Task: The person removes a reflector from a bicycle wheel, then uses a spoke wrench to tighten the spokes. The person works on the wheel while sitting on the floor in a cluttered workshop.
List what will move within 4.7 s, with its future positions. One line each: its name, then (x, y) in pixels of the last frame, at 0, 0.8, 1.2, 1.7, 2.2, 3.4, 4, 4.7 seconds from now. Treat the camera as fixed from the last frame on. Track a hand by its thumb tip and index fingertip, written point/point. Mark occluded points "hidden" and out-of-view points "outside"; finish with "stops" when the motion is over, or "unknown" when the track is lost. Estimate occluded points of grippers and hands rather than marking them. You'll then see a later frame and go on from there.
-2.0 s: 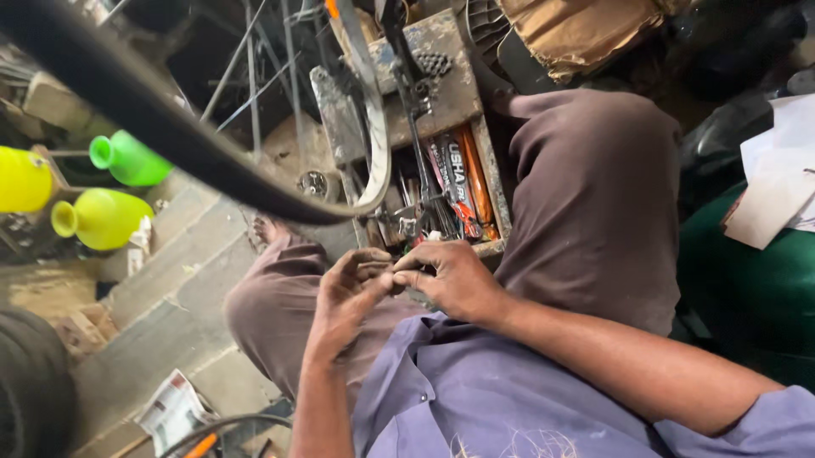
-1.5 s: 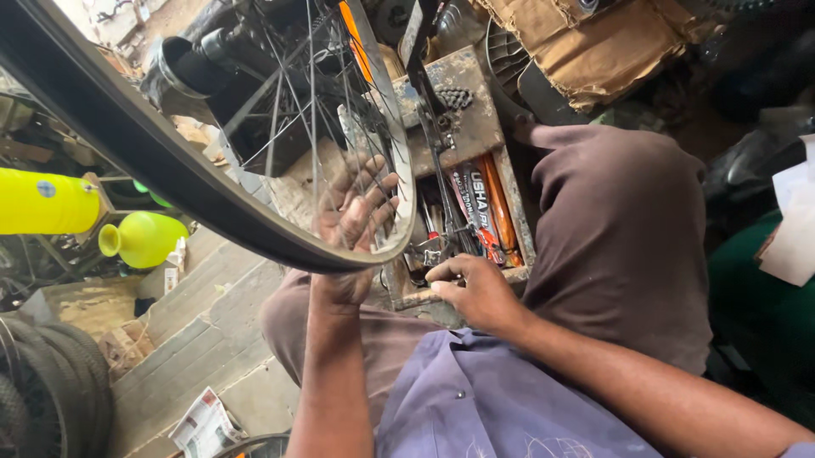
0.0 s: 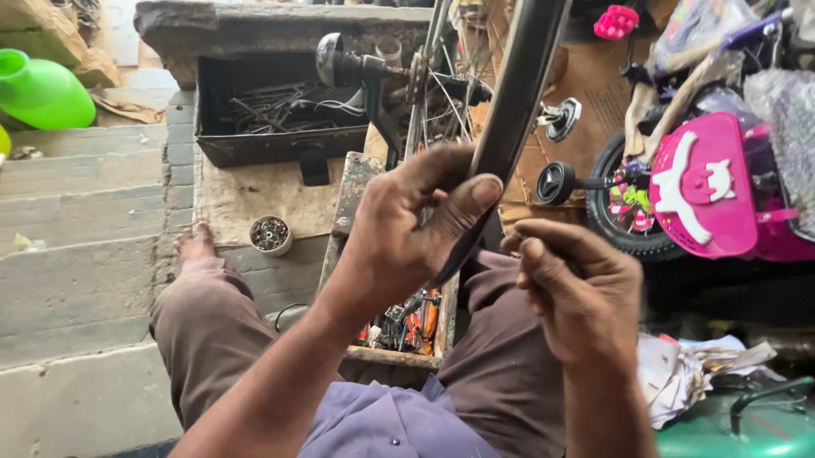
bicycle wheel with orange reflector: (484, 114) (450, 91) (462, 85) (471, 89) (487, 82) (487, 71) stops
left hand: (481, 191)/(488, 165) (431, 212)/(416, 190) (434, 230)/(411, 201) (442, 235)/(430, 216) (437, 187)/(445, 165) (444, 143)/(471, 127) (443, 148)/(464, 135) (441, 153)/(455, 142)
right hand: (531, 243)/(525, 224) (506, 250)/(494, 228) (457, 266)/(445, 252) (473, 252)/(463, 227) (528, 227)/(514, 214) (455, 162)/(462, 150) (451, 174)/(455, 150) (456, 177)/(461, 153)

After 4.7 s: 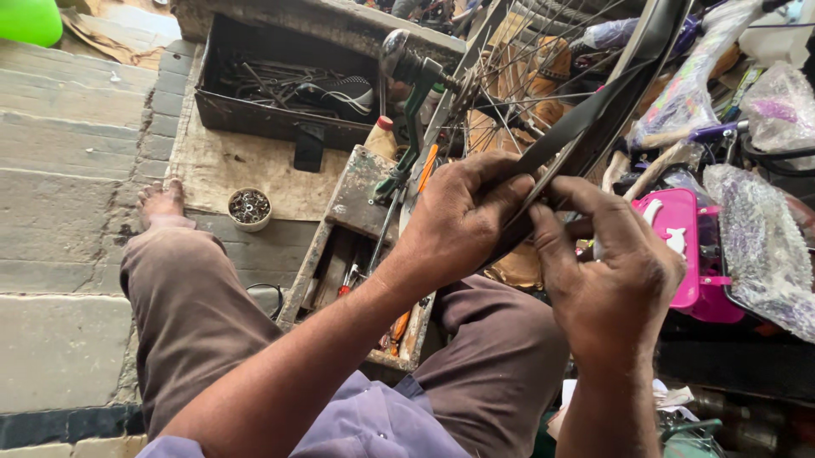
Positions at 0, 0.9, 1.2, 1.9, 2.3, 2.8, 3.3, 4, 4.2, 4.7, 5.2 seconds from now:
bicycle wheel with orange reflector: (548, 114) (543, 116) (547, 117) (558, 122) (567, 120) (571, 116) (574, 136) (564, 132) (581, 129) (573, 136) (572, 137)
left hand: (527, 184)/(536, 177) (528, 196)/(534, 153) (523, 211)/(535, 155) (501, 197)/(517, 160) (547, 178)/(571, 169) (541, 177)/(560, 171) (562, 165)/(573, 160) (544, 144)/(562, 135) (565, 147)/(579, 147) (558, 149)/(572, 145) (560, 141)/(574, 129)
right hand: (540, 214)/(559, 194) (544, 213)/(565, 195) (544, 210)/(563, 194) (561, 207)/(570, 190) (568, 190)/(578, 192) (573, 209)/(588, 212) (560, 208)/(558, 213) (490, 242)/(496, 239) (488, 241)/(494, 239) (484, 245)/(490, 243) (483, 244)/(488, 244)

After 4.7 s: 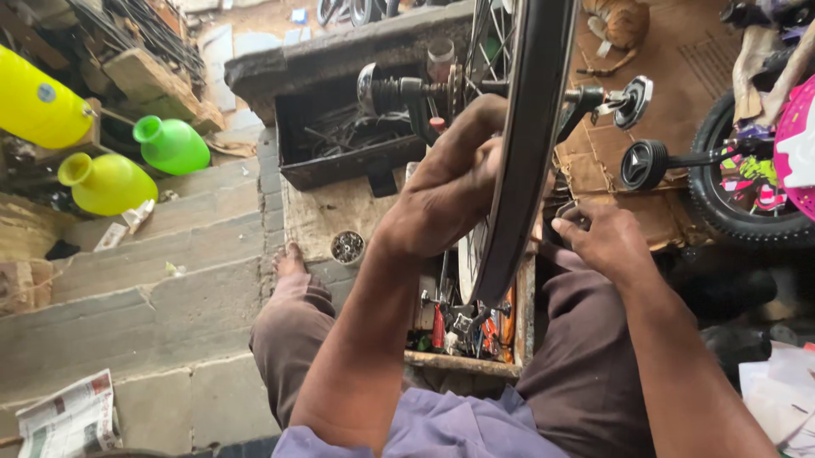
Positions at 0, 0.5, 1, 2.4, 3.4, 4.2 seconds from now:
bicycle wheel with orange reflector: (522, 127) (519, 129) (516, 137) (510, 141) (530, 136) (412, 152)
left hand: (501, 155)/(534, 132) (500, 145)/(526, 115) (493, 133)/(524, 103) (504, 118)/(537, 84) (517, 136)/(531, 101) (477, 251)/(486, 242)
right hand: (557, 225)/(567, 218) (554, 226)/(564, 220) (550, 227)/(562, 219) (558, 217)/(556, 219) (554, 215)/(551, 217) (523, 225)/(510, 213)

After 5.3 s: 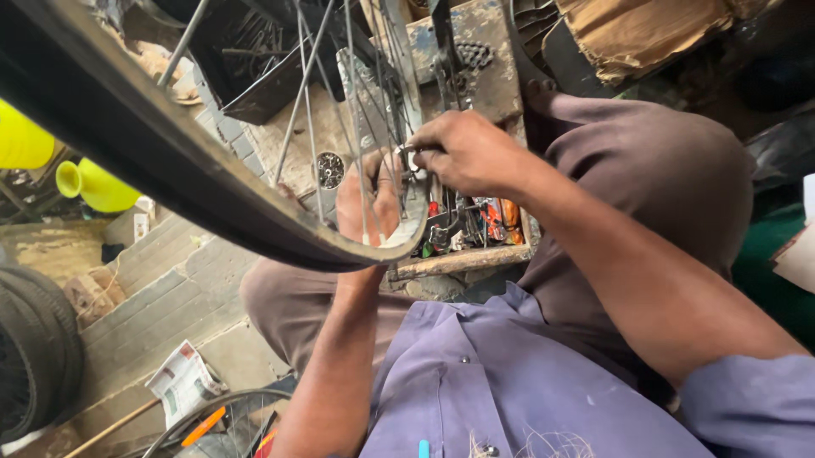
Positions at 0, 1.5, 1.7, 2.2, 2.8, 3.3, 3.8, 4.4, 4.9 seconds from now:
bicycle wheel with orange reflector: (255, 114) (257, 121) (263, 115) (265, 124) (271, 98) (268, 104) (273, 110) (277, 111) (262, 117)
round metal spoke wrench: (410, 159) (413, 175) (411, 174) (406, 184) (400, 206) (399, 182) (401, 166) (416, 168) (409, 167)
left hand: (392, 159)/(394, 157) (399, 165)/(381, 165) (396, 170)/(405, 154) (383, 167)/(414, 164) (388, 209)/(397, 192) (414, 181)/(384, 168) (373, 144)/(382, 144) (392, 158)/(395, 141) (413, 175)/(395, 162)
right hand: (417, 165)/(413, 153) (415, 189)/(404, 133) (415, 177)/(408, 151) (430, 179)/(408, 162) (399, 157)/(399, 131) (421, 174)/(414, 154) (417, 154)/(409, 138) (425, 161)/(416, 148) (425, 178)/(416, 155)

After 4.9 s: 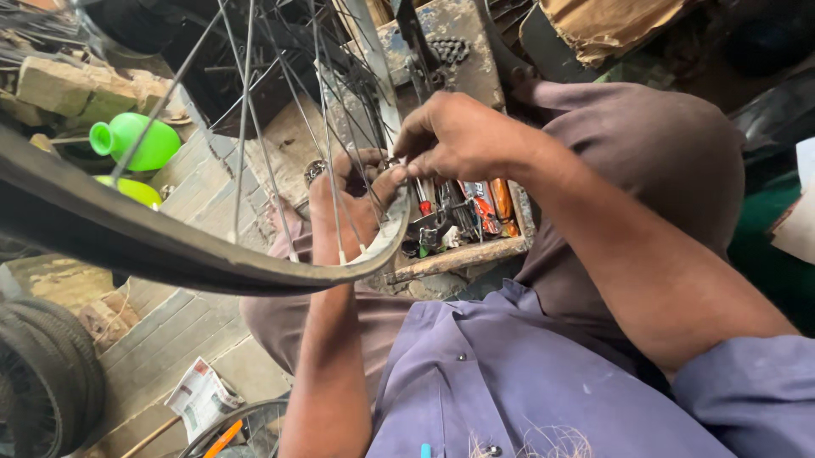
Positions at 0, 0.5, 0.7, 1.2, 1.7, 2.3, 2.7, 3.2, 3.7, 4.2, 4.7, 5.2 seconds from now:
round metal spoke wrench: (393, 167) (399, 167) (394, 170) (391, 174) (393, 169) (393, 168) (384, 163) (391, 171) (386, 177) (393, 137) (388, 172) (397, 188)
left hand: (399, 174)/(382, 162) (355, 156)/(365, 143) (357, 156)/(364, 147) (367, 155)/(383, 156) (363, 153)/(358, 153) (330, 149)/(339, 120) (334, 167)/(371, 146) (392, 173)/(368, 188) (366, 165)/(374, 160) (359, 164)/(369, 151) (342, 181)/(371, 161) (407, 199)/(377, 179)
right hand: (411, 176)/(400, 154) (412, 165)/(383, 155) (400, 166)/(377, 148) (400, 178)/(398, 159) (400, 170)/(384, 156) (402, 172)/(384, 155) (384, 166)/(371, 162) (410, 168)/(386, 143) (384, 160)/(382, 144) (394, 136)/(386, 115) (393, 157)/(388, 150) (424, 203)/(366, 150)

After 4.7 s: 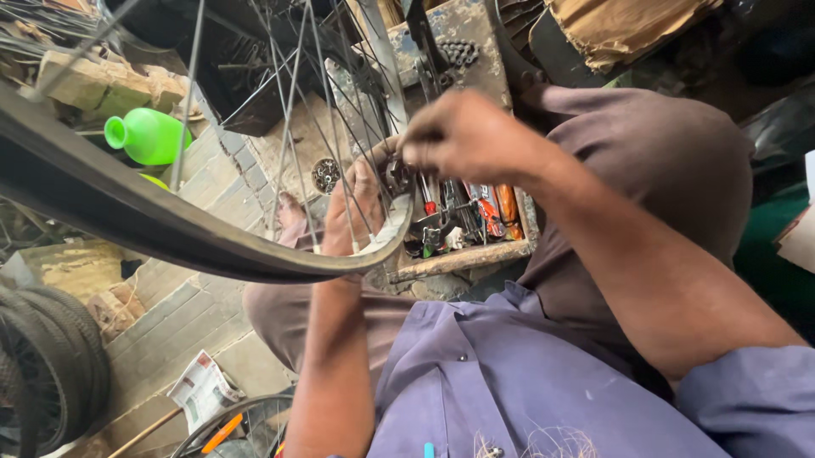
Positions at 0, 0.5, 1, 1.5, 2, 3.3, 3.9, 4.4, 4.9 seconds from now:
round metal spoke wrench: (399, 165) (407, 182) (432, 123) (397, 161) (405, 169) (394, 197) (368, 198) (386, 189) (402, 182)
left hand: (353, 171)/(383, 153) (416, 193)/(386, 173) (376, 144)/(390, 124) (370, 151)/(386, 138) (398, 161)/(377, 151) (377, 197)/(396, 165) (413, 195)/(393, 156) (423, 186)/(396, 172) (376, 143)/(373, 148)
right hand: (405, 150)/(400, 143) (434, 197)/(379, 142) (423, 132)/(414, 109) (404, 170)/(401, 147) (410, 185)/(385, 140) (416, 128)/(421, 130) (407, 134)/(412, 130) (414, 158)/(413, 147) (415, 184)/(393, 159)

